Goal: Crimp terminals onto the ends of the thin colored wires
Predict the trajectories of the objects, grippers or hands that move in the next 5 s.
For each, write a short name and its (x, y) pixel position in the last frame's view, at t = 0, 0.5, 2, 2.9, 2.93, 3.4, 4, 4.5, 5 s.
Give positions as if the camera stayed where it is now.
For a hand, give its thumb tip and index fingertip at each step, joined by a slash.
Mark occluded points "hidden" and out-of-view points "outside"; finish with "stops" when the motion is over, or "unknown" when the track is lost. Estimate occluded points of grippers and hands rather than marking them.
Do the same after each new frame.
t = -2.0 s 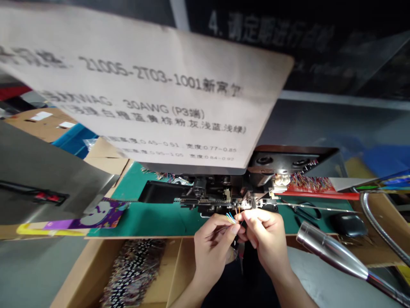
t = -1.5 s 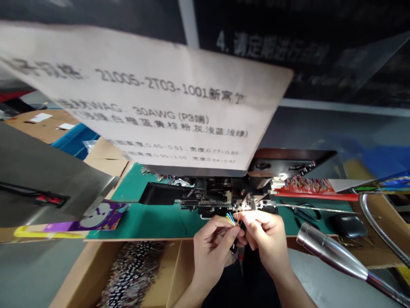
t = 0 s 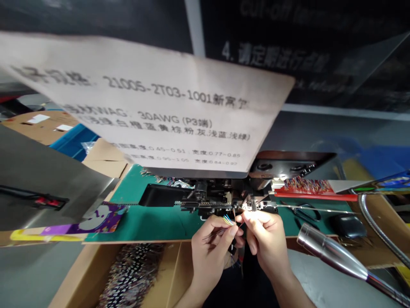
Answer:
left hand: (235, 224)/(233, 231) (235, 228)/(237, 239) (235, 226)/(236, 233) (235, 225)/(236, 231) (235, 224)/(237, 231) (237, 228)/(236, 236) (234, 225)/(236, 232) (235, 223)/(236, 230) (237, 226)/(235, 236)
right hand: (244, 209)/(234, 224) (243, 220)/(233, 222) (243, 213)/(233, 223) (245, 210)/(236, 227) (245, 210)/(235, 227) (241, 216)/(231, 224) (245, 211)/(235, 227) stops

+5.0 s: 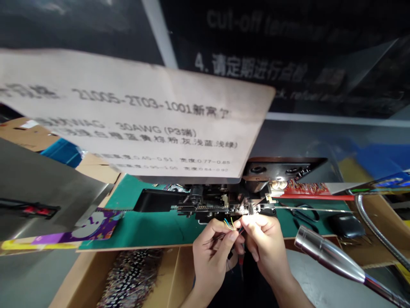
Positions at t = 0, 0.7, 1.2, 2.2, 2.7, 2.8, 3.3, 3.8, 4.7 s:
right hand: (242, 215)/(232, 231) (239, 218)/(234, 239) (240, 218)/(234, 229) (238, 221)/(229, 227) (242, 214)/(232, 231) (242, 213)/(233, 230) (238, 218)/(232, 234) stops

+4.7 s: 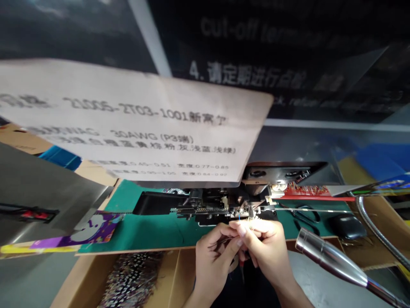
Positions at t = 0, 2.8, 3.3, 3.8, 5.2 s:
multicolored thin wire bundle with black sleeve: hidden hidden hidden (189, 259) (246, 282)
right hand: (237, 222)/(231, 237) (322, 178)/(327, 172) (325, 174)/(329, 169) (263, 281)/(257, 271) (244, 262)/(248, 274)

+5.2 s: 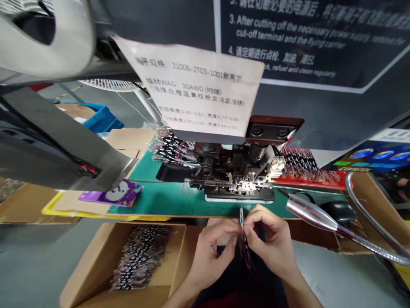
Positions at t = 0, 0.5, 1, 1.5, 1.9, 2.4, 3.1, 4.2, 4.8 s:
multicolored thin wire bundle with black sleeve: (245, 238) (241, 230) (242, 230) (243, 231) (242, 229) (244, 229) (239, 224) (242, 209) (240, 208)
left hand: (235, 233)/(243, 233) (241, 225)/(236, 233) (243, 225)/(240, 230) (244, 230)/(239, 235) (243, 224)/(238, 228) (244, 227)/(238, 233) (241, 214)/(236, 221) (239, 204)/(239, 208) (239, 201)/(237, 207)
right hand: (243, 224)/(246, 233) (243, 223)/(244, 230) (244, 218)/(244, 222) (239, 224)/(232, 228) (242, 217)/(235, 208) (243, 212)/(238, 222) (240, 210)/(230, 212) (245, 190)/(239, 206) (245, 191)/(237, 203)

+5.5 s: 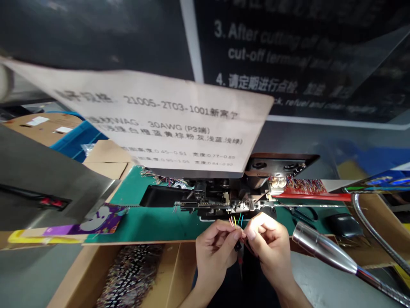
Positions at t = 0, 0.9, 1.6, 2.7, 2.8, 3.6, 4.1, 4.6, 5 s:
left hand: (238, 228)/(238, 234) (237, 224)/(236, 231) (239, 226)/(237, 237) (236, 227)/(235, 227) (237, 227)/(236, 229) (233, 222)/(230, 232) stops
right hand: (243, 225)/(247, 240) (244, 211)/(235, 226) (242, 214)/(234, 229) (239, 226)/(233, 220) (239, 224)/(232, 220) (242, 210)/(234, 229) (238, 216)/(233, 227) (242, 211)/(232, 227) (242, 211)/(231, 226)

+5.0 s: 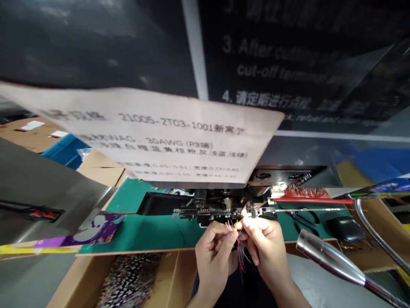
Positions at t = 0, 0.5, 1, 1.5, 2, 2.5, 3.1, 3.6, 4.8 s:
right hand: (243, 217)/(232, 233) (243, 219)/(234, 232) (243, 216)/(234, 232) (241, 226)/(242, 240) (244, 221)/(232, 232) (244, 216)/(233, 231) (244, 218)/(235, 233) (244, 217)/(235, 232) (240, 222)/(233, 234)

